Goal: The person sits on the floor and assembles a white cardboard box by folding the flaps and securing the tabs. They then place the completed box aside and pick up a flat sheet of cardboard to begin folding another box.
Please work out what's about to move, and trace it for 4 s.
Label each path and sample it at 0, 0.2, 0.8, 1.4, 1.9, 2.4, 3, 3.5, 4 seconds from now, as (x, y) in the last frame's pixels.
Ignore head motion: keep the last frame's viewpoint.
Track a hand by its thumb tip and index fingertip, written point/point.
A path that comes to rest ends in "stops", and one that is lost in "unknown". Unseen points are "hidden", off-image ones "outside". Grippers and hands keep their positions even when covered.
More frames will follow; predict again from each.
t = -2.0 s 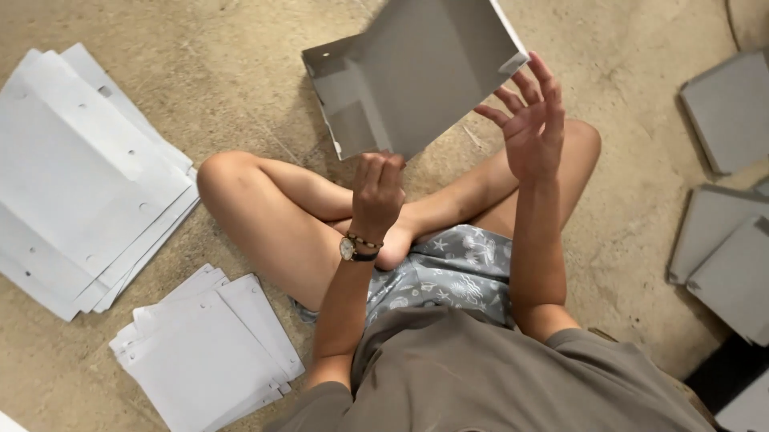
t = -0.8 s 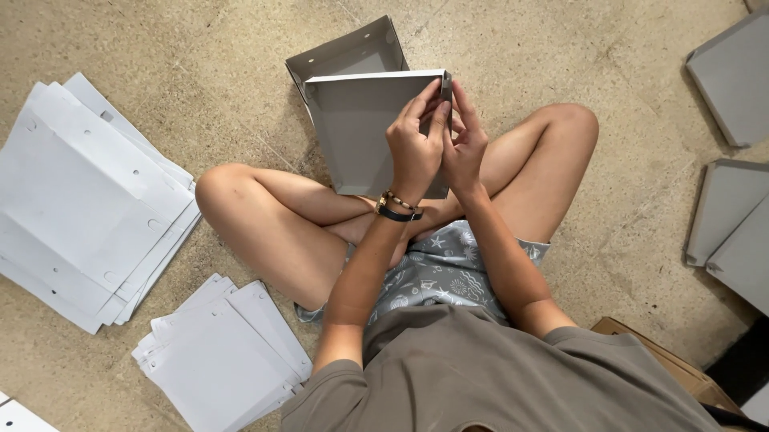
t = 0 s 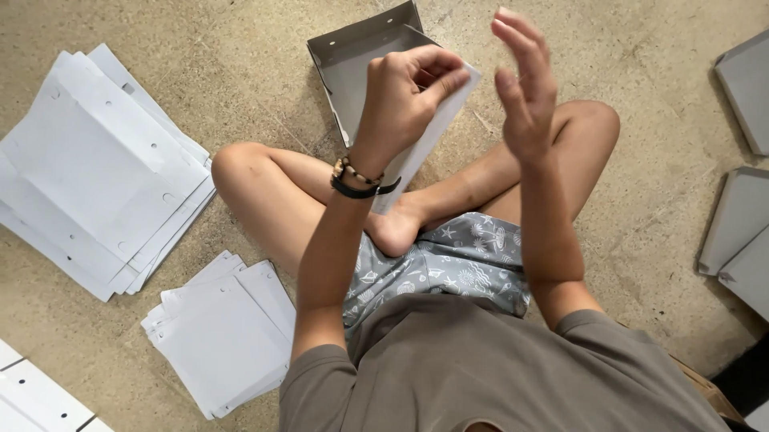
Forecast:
white cardboard box lid: (428, 138) (427, 138) (433, 126) (467, 122) (370, 56) (382, 108) (399, 115) (414, 100) (369, 48)
left hand: (471, 73)/(467, 71) (478, 94)/(473, 88) (359, 66)/(358, 56) (398, 197)/(400, 188) (435, 138)/(428, 138) (450, 142)/(444, 144) (390, 163)/(397, 159) (373, 168)/(375, 169) (347, 126)/(342, 119)
right hand: (495, 70)/(492, 33) (472, 65)/(467, 72) (504, 67)/(505, 84) (478, 40)/(489, 53) (504, 79)/(517, 72) (467, 136)/(449, 140) (474, 124)/(458, 124) (500, 112)/(477, 112) (456, 57)/(439, 58)

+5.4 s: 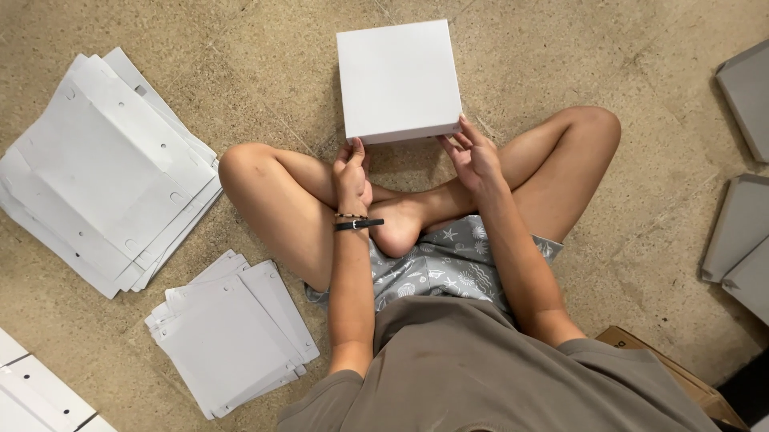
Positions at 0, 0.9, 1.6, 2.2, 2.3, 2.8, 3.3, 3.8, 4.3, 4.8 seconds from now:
white cardboard box lid: (399, 80) (382, 65) (378, 61) (377, 62) (374, 63) (378, 64) (374, 65) (363, 67) (379, 66) (376, 67)
left hand: (358, 135)/(358, 134) (339, 121)/(347, 124) (340, 114)/(344, 120) (345, 117)/(347, 122) (344, 123)/(346, 119) (347, 124)/(349, 121) (349, 121)/(349, 129) (335, 124)/(338, 139) (344, 128)/(337, 132) (364, 103)/(326, 74)
right hand: (461, 114)/(458, 120) (446, 105)/(446, 98) (447, 89)/(445, 91) (445, 86)/(448, 95) (446, 84)/(446, 88) (444, 84)/(447, 88) (444, 88)/(447, 89) (433, 91)/(433, 90) (442, 95)/(444, 94) (416, 99)/(426, 73)

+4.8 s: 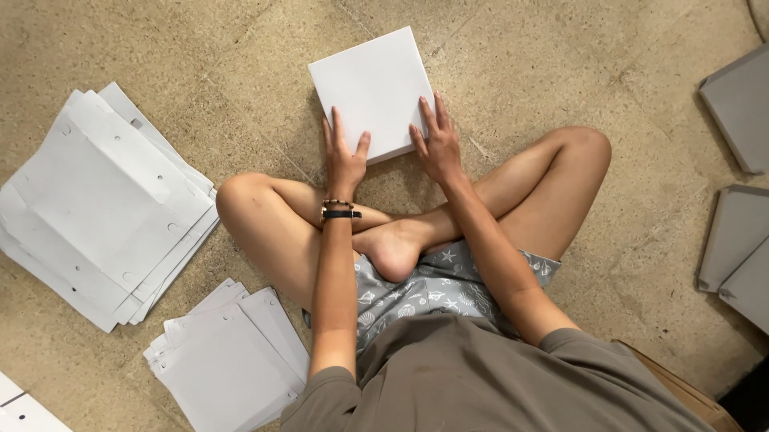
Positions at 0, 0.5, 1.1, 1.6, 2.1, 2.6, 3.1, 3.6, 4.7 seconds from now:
white cardboard box lid: (374, 95) (360, 62) outside outside outside outside stops
cardboard box base with gray interior: (392, 156) (373, 127) (360, 25) (355, 12) (354, 12) outside stops
left hand: (363, 131)/(324, 103) (334, 108)/(299, 89) (352, 123)/(310, 113) (352, 124)/(309, 112) (351, 124)/(308, 111) (352, 130)/(308, 117) (353, 172)/(319, 140) (287, 231)/(251, 207) (130, 282)/(90, 314)
right hand: (414, 124)/(423, 98) (353, 138)/(350, 95) (341, 21)/outside (345, 7)/outside (346, 10)/outside (366, 105)/(371, 71) (377, 184)/(388, 142) (389, 202)/(395, 155) (184, 214)/(193, 181)

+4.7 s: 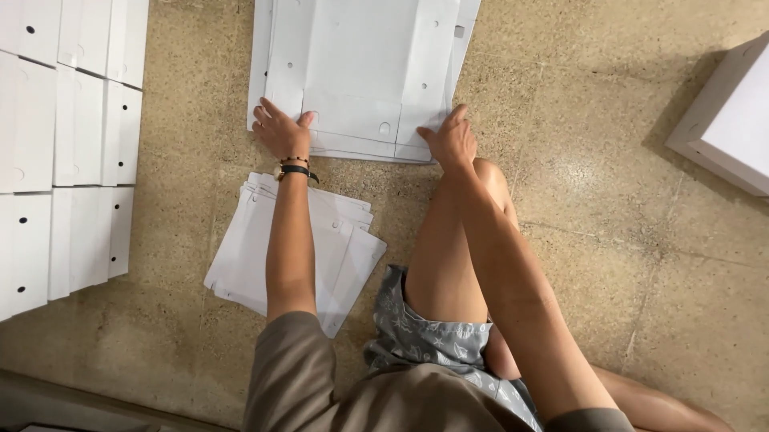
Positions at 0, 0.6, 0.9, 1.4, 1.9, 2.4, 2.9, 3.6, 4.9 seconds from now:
white cardboard box lid: (739, 114) (739, 114) (739, 114) (739, 114) (739, 114) (739, 114) (739, 114) outside outside
cardboard box base with gray interior: (709, 164) (709, 164) (709, 164) (709, 164) (709, 164) (709, 164) (709, 164) (729, 184) (766, 136)
flat white die-cut cardboard sheet: (358, 60) (370, 52) (404, 74) (467, 103) (764, 401) (728, 365) (706, 302) outside outside
stack of large white cardboard sheets: (358, 74) (358, 74) (358, 74) (378, 127) (365, 71) (357, 70) stops
left hand: (309, 114)/(263, 103) (274, 111)/(269, 115) (308, 145)/(286, 142) (435, 186)/(408, 151) (413, 115)/(374, 97) (452, 139)/(462, 110) (599, 277)/(616, 227) (631, 276)/(641, 242) (629, 269)/(633, 231)
right hand: (417, 131)/(453, 120) (449, 117)/(457, 117) (453, 130)/(458, 123) (590, 112)/(590, 92) outside (726, 430)/(730, 418) (680, 358)/(685, 361) (749, 210)/outside (749, 219)/outside

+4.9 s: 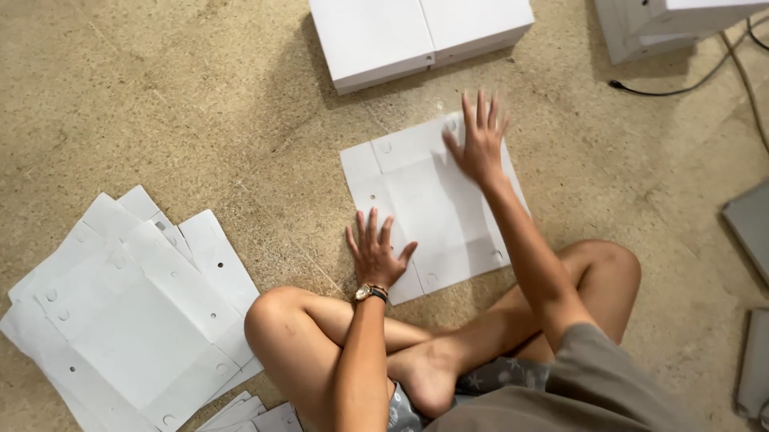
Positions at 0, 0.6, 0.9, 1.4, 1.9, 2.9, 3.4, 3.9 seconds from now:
left hand: (417, 243)/(391, 217) (419, 242)/(401, 215) stops
right hand: (440, 132)/(464, 94) (429, 212)/(448, 182) (431, 153)/(450, 122) (431, 169)/(452, 137) (436, 183)/(456, 152) (440, 204)/(460, 173) (431, 139)/(451, 108) (445, 194)/(470, 161)

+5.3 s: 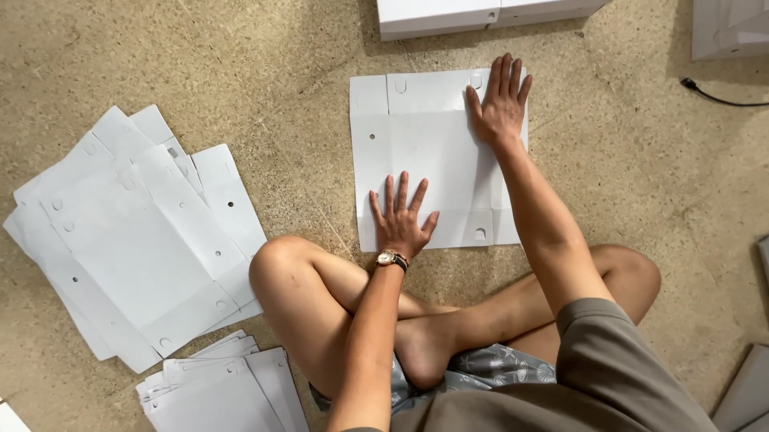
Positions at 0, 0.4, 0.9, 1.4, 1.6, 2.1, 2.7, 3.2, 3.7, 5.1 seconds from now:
right hand: (465, 92)/(497, 63) (465, 195)/(495, 166) (469, 98)/(503, 68) (466, 190)/(496, 162) (466, 158)/(498, 130) (468, 141)/(497, 114) (463, 137)/(496, 110) (460, 173)/(488, 146) (461, 112)/(493, 86) (458, 167)/(485, 139)

